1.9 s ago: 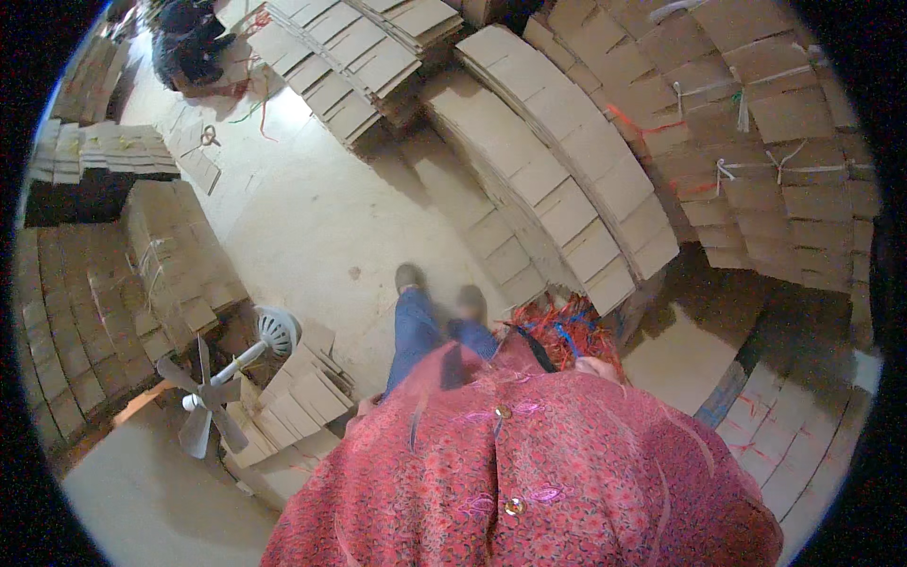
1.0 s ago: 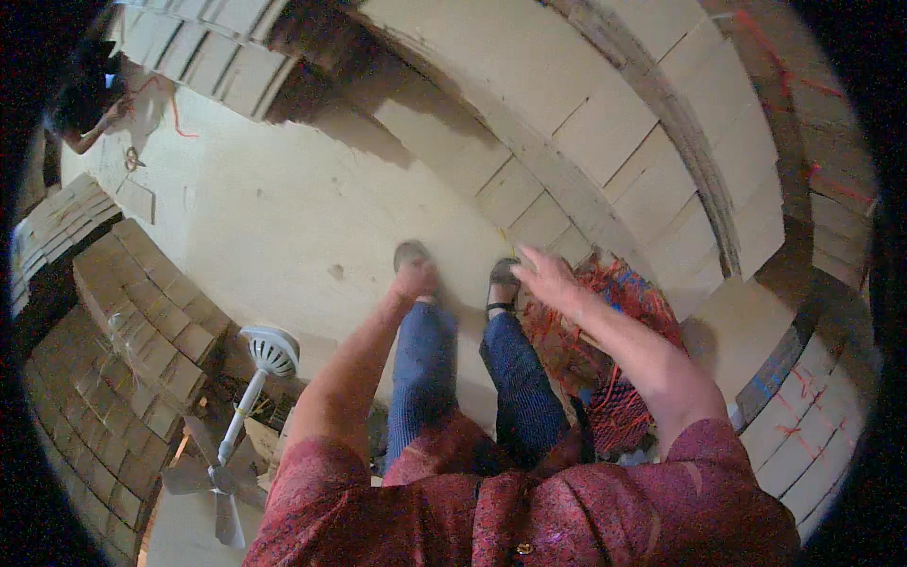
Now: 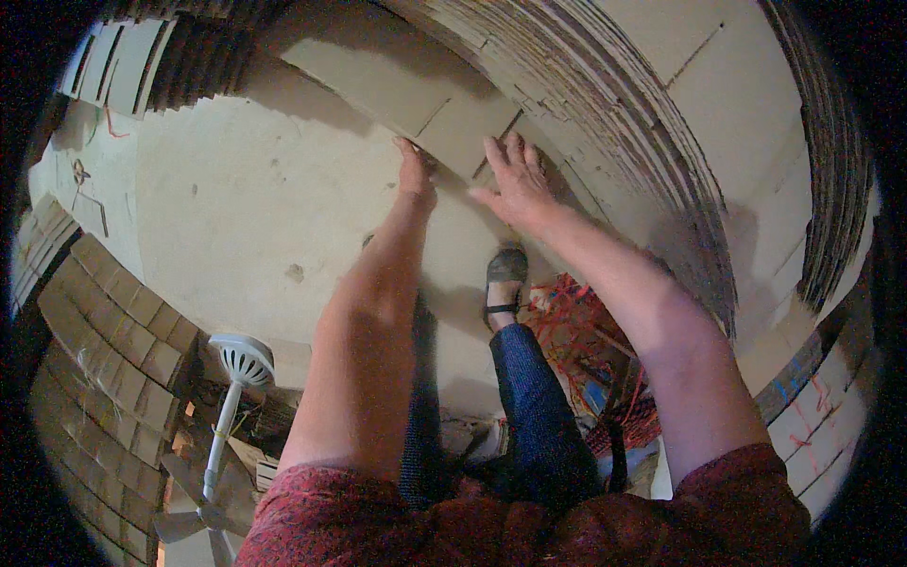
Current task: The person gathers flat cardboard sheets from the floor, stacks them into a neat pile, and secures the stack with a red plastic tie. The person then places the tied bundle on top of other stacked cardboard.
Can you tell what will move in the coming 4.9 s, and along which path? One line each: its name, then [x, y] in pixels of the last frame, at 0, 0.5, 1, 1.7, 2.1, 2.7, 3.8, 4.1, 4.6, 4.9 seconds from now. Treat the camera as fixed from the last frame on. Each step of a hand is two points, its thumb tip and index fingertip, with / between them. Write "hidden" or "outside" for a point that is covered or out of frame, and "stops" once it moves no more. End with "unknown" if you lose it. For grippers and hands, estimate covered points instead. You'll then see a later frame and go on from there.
thin bunch of flat cardboard sheets: [439, 113] [435, 114] [413, 310] [371, 396] [433, 379] [558, 86] [590, 63] [553, 84] [545, 100] [535, 110]
left hand: [399, 137]/[430, 147] [418, 147]/[448, 140] [415, 343]/[441, 314] [434, 499]/[477, 446] [476, 490]/[537, 424] [601, 223]/[637, 185] [716, 190]/[647, 166] [685, 213]/[597, 215] [629, 232]/[605, 241] [629, 236]/[580, 246]
right hand: [476, 193]/[490, 135] [481, 196]/[494, 141] [430, 461]/[421, 416] outside outside unknown

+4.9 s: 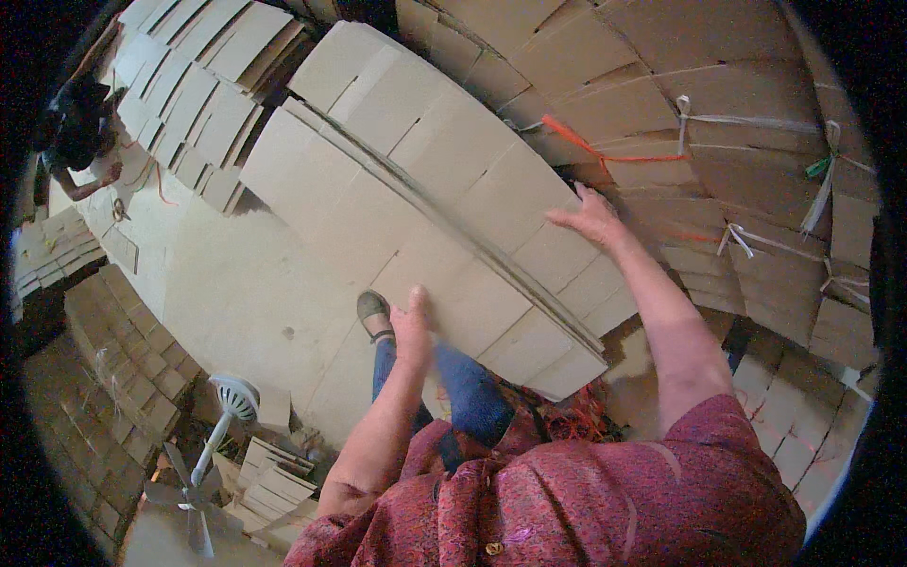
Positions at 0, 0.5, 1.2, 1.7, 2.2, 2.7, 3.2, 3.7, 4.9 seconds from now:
bunch of slotted cardboard sheets: [468, 163] [473, 178] [461, 176] [384, 280] [422, 246] [413, 246] [395, 247] [396, 236] hidden
left hand: [419, 290]/[413, 298] [410, 288]/[412, 296] [419, 284]/[426, 296] [427, 286]/[438, 279] [418, 295]/[432, 285] [393, 300]/[415, 294] [422, 299]/[418, 303] [429, 287]/[410, 289] [385, 411]/[383, 406]
right hand: [547, 219]/[576, 185] [555, 229]/[560, 204] [579, 252]/[587, 203] [594, 384]/[583, 313] [542, 333]/[530, 300] [545, 322]/[537, 290] [533, 332]/[532, 288] [488, 308]/[528, 240] [497, 257]/[544, 200]

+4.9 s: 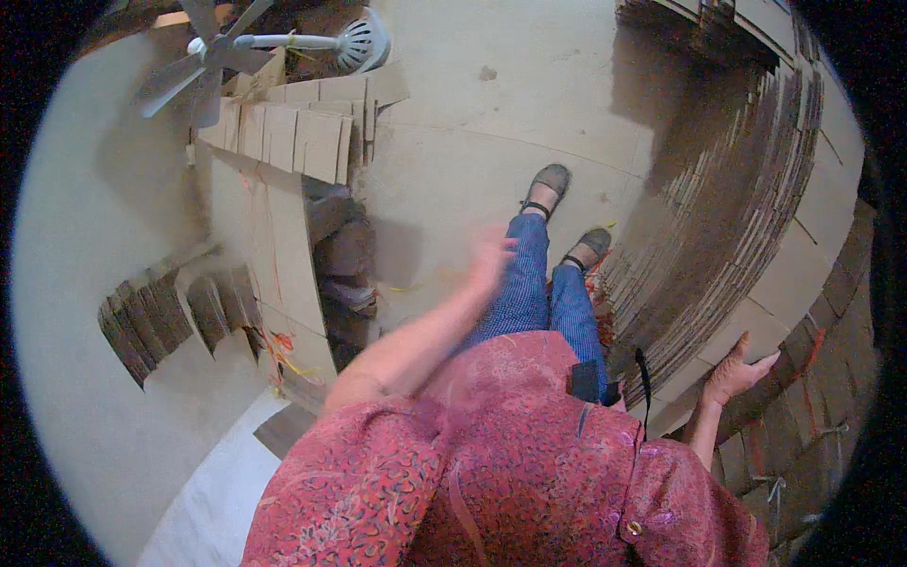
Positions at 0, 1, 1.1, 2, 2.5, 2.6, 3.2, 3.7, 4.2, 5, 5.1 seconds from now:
thick stack of flattened cardboard boxes: [744, 234] [745, 287] [748, 284] [761, 285] [768, 288] [768, 288] [772, 293] [770, 305] [765, 306] [791, 294] [804, 283]
left hand: [504, 232]/[499, 224] [685, 232]/[680, 230] [692, 232]/[685, 229] [709, 231]/[696, 222] [712, 217]/[700, 227] [712, 219]/[700, 230] [717, 221]/[703, 226] [711, 229]/[700, 237] [683, 230]/[673, 232] [702, 245]/[714, 266] [707, 241]/[720, 264]
right hand: [748, 329]/[777, 349] [738, 349]/[772, 370] [739, 352]/[772, 371] [745, 369]/[771, 377] [725, 383]/[754, 393] [722, 386]/[752, 397] [718, 397]/[745, 407] [722, 419]/[734, 420] [717, 443]/[718, 428] [733, 482]/[742, 459] [746, 490]/[759, 462]

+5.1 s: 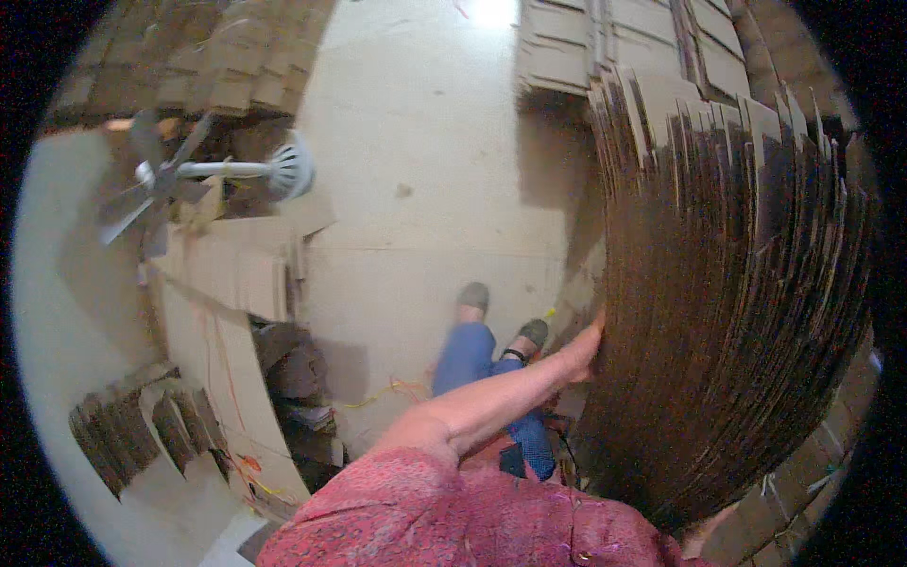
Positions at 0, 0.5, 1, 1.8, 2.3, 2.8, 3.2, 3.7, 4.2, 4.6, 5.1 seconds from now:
thick stack of flattened cardboard boxes: [723, 298] [553, 223] [194, 398] [207, 402] [228, 362] [220, 374] [220, 349] [216, 354] [227, 373] [224, 365] [219, 370]
left hand: [609, 306]/[632, 318] [481, 325]/[538, 296] [256, 444]/[276, 405] [192, 454]/[212, 440] [213, 396]/[229, 392] [202, 412]/[222, 405] [210, 391]/[229, 395] [214, 385]/[231, 386] [217, 399]/[239, 397] [225, 395]/[235, 396] [226, 379]/[205, 368]
right hand: [731, 495]/[739, 464] [761, 542]/[827, 404] outside/[208, 443] [197, 369]/[213, 355] [217, 312]/[233, 316] [212, 338]/[226, 334] [217, 299]/[232, 292] [183, 317]/[206, 304] [210, 342]/[215, 310] [209, 336]/[216, 303] [210, 332]/[218, 303]

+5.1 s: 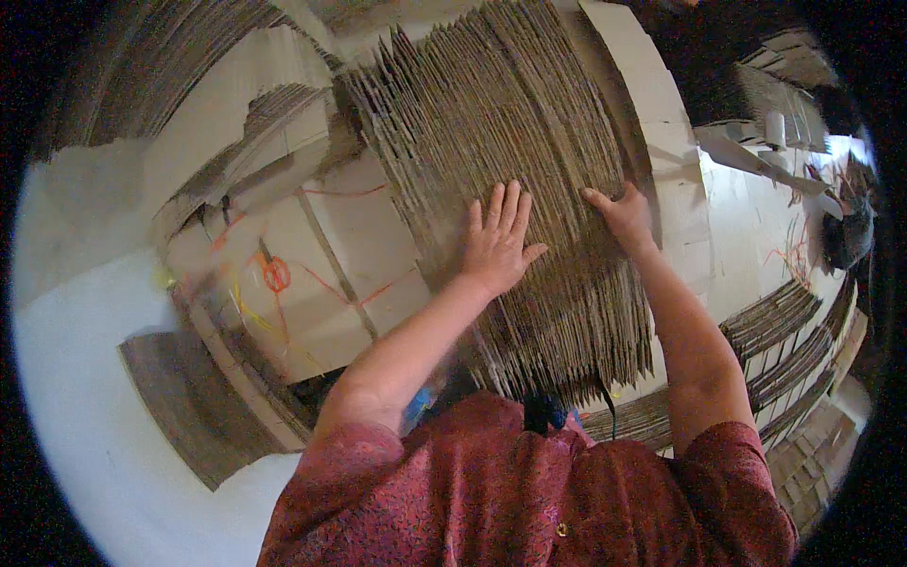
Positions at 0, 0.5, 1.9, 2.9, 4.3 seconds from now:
left hand: [535, 245]/[523, 195] [431, 161]/[402, 126] [388, 144]/[369, 124] [405, 139]/[381, 116] [379, 145]/[362, 123]

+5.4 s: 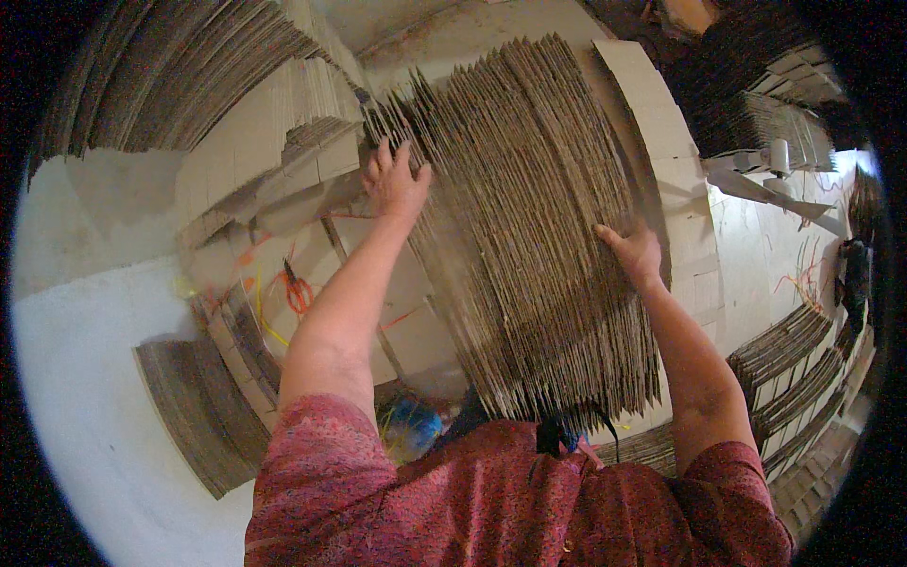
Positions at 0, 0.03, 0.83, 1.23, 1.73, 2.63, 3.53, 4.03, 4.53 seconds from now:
left hand: [422, 168]/[407, 140] [423, 167]/[409, 138] [433, 159]/[430, 125] [447, 152]/[421, 129] [448, 151]/[442, 124] [474, 139]/[452, 111] [486, 131]/[474, 99] [502, 123]/[480, 94] [499, 122]/[494, 96]

